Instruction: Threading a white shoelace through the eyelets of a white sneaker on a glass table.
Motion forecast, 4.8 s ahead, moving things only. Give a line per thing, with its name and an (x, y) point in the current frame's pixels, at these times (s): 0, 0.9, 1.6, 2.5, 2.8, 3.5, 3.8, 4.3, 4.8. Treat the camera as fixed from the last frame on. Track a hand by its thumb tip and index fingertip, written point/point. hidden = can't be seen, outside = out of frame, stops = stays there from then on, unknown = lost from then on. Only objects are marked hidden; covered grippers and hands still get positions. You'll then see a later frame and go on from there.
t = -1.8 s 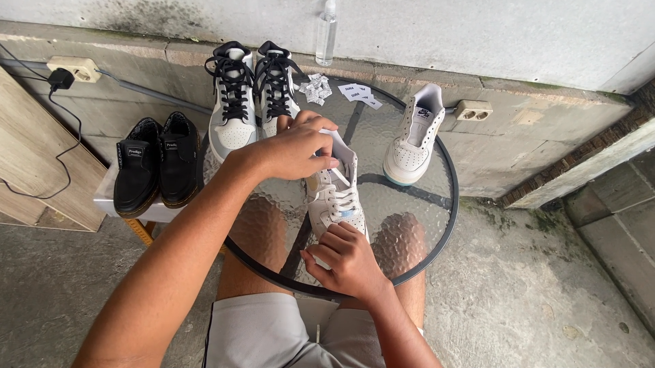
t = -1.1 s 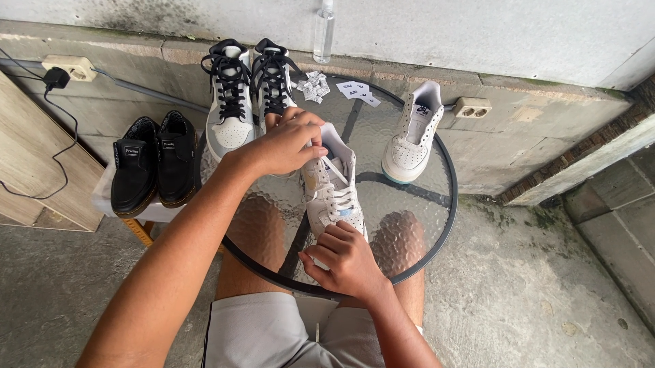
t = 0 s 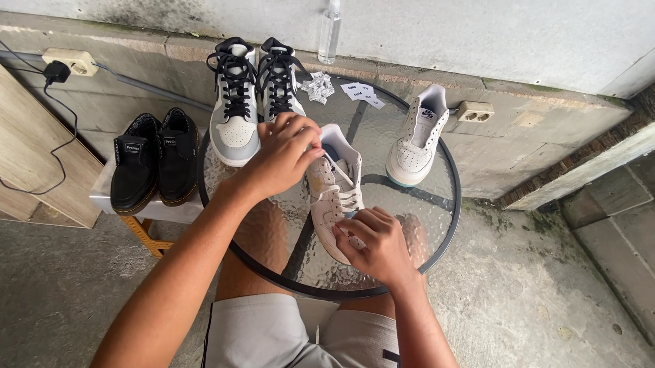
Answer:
white shoelace: (345, 190) (342, 213) (342, 202) (339, 199) (337, 201) (339, 195) (347, 195) stops
left hand: (319, 152)/(314, 153) (344, 248)/(340, 250) (331, 244)/(322, 254) (314, 249)/(306, 255) (285, 227)/(280, 231) (344, 175)/(332, 170) (341, 185)/(347, 162) (337, 184)/(334, 168) (339, 195)/(338, 183)
right hand: (336, 229)/(336, 230) (336, 197)/(332, 185) (352, 170)/(351, 178) (372, 54)/(360, 71) (427, 42)/(412, 55) (540, 76)/(514, 91) (574, 67)/(555, 87) (542, 73)/(530, 89) (639, 82)/(605, 87)

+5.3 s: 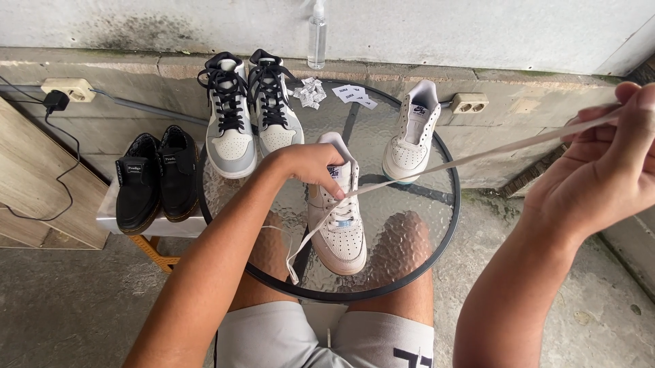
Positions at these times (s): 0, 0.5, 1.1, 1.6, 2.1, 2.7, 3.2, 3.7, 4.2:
white shoelace: (342, 201) (341, 205) (339, 207) (332, 206) (334, 208) (331, 208) (324, 209) (323, 210) (329, 207)
left hand: (339, 198)/(336, 182) (343, 189)/(339, 185) (342, 190)/(345, 164) (343, 188)/(347, 161) (344, 188)/(348, 161) (343, 188)/(347, 159) (340, 184)/(343, 158) stops
right hand: (645, 98)/(633, 95) outside/(637, 176) (369, 206)/(365, 214) (337, 210)/(341, 218) (338, 218)/(344, 224) (343, 207)/(345, 222) (331, 208)/(338, 219) (335, 195)/(339, 214) (348, 197)/(347, 192)

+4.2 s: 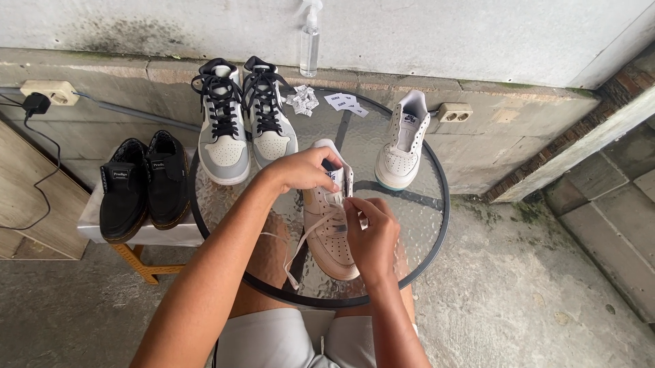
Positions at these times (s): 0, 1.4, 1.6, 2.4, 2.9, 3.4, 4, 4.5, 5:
white shoelace: (330, 215) (330, 209) (329, 209) (328, 216) (328, 215) (328, 216) (330, 216) (343, 213) (341, 214)
right hand: (348, 204)/(346, 200) (341, 207)/(341, 213) (339, 207)/(340, 213) (331, 205)/(347, 201) (328, 204)/(345, 202) (330, 205)/(345, 202) (337, 203)/(347, 198) (351, 201)/(346, 197) (339, 202)/(343, 197)

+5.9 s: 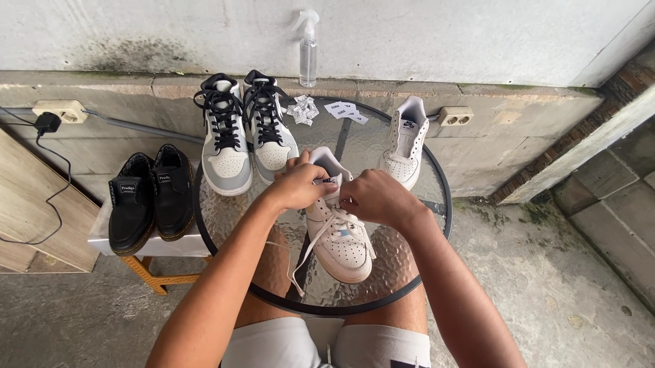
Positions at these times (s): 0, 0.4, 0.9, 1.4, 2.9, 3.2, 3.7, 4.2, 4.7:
right hand: (343, 207)/(344, 201) (336, 215)/(344, 211) (356, 210)/(363, 214) (372, 204)/(369, 193) (341, 211)/(344, 207) (339, 209)/(345, 210) (383, 197)/(401, 197) (336, 212)/(339, 209) (352, 211)/(366, 207)

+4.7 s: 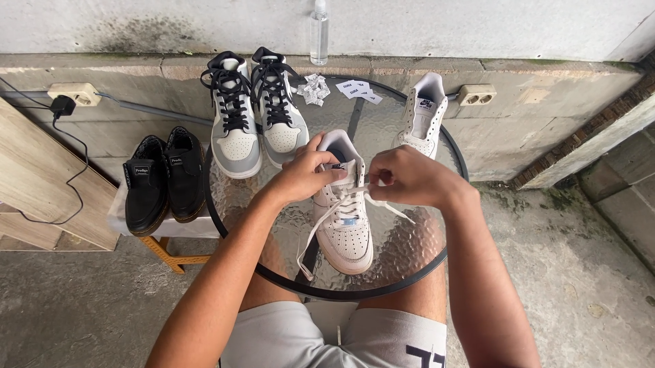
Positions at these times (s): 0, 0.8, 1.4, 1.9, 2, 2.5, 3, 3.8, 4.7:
left hand: (344, 173)/(341, 168) (347, 174)/(343, 168) (338, 198)/(336, 194) (349, 199)/(350, 188) (347, 194)/(343, 199) (343, 200)/(338, 191) (351, 200)/(340, 188) (337, 192)/(336, 192) (342, 196)/(339, 194)
right hand: (362, 195)/(377, 191) (349, 198)/(353, 192) (350, 193)/(353, 192) (353, 198)/(362, 193) (354, 200)/(362, 196) (349, 197)/(350, 196) (361, 185)/(356, 192) (362, 187)/(353, 183) (355, 194)/(355, 196)

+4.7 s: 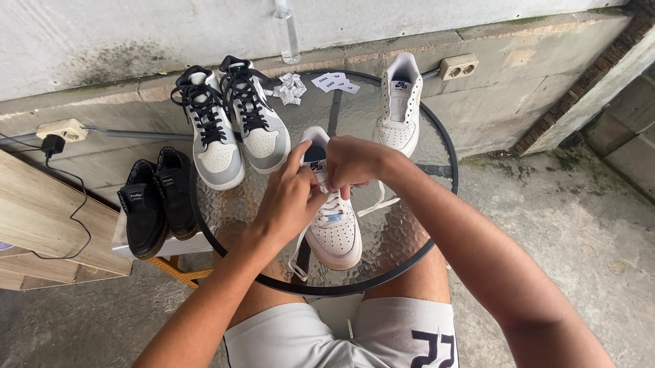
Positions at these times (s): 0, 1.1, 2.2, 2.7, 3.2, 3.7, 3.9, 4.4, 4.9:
right hand: (332, 189)/(333, 190) (333, 189)/(332, 191) (331, 186)/(331, 185) (336, 189)/(332, 187) (333, 192)/(333, 191) (332, 192)/(333, 191) (337, 191)/(337, 190) (330, 189)/(330, 188) (333, 189)/(348, 197)

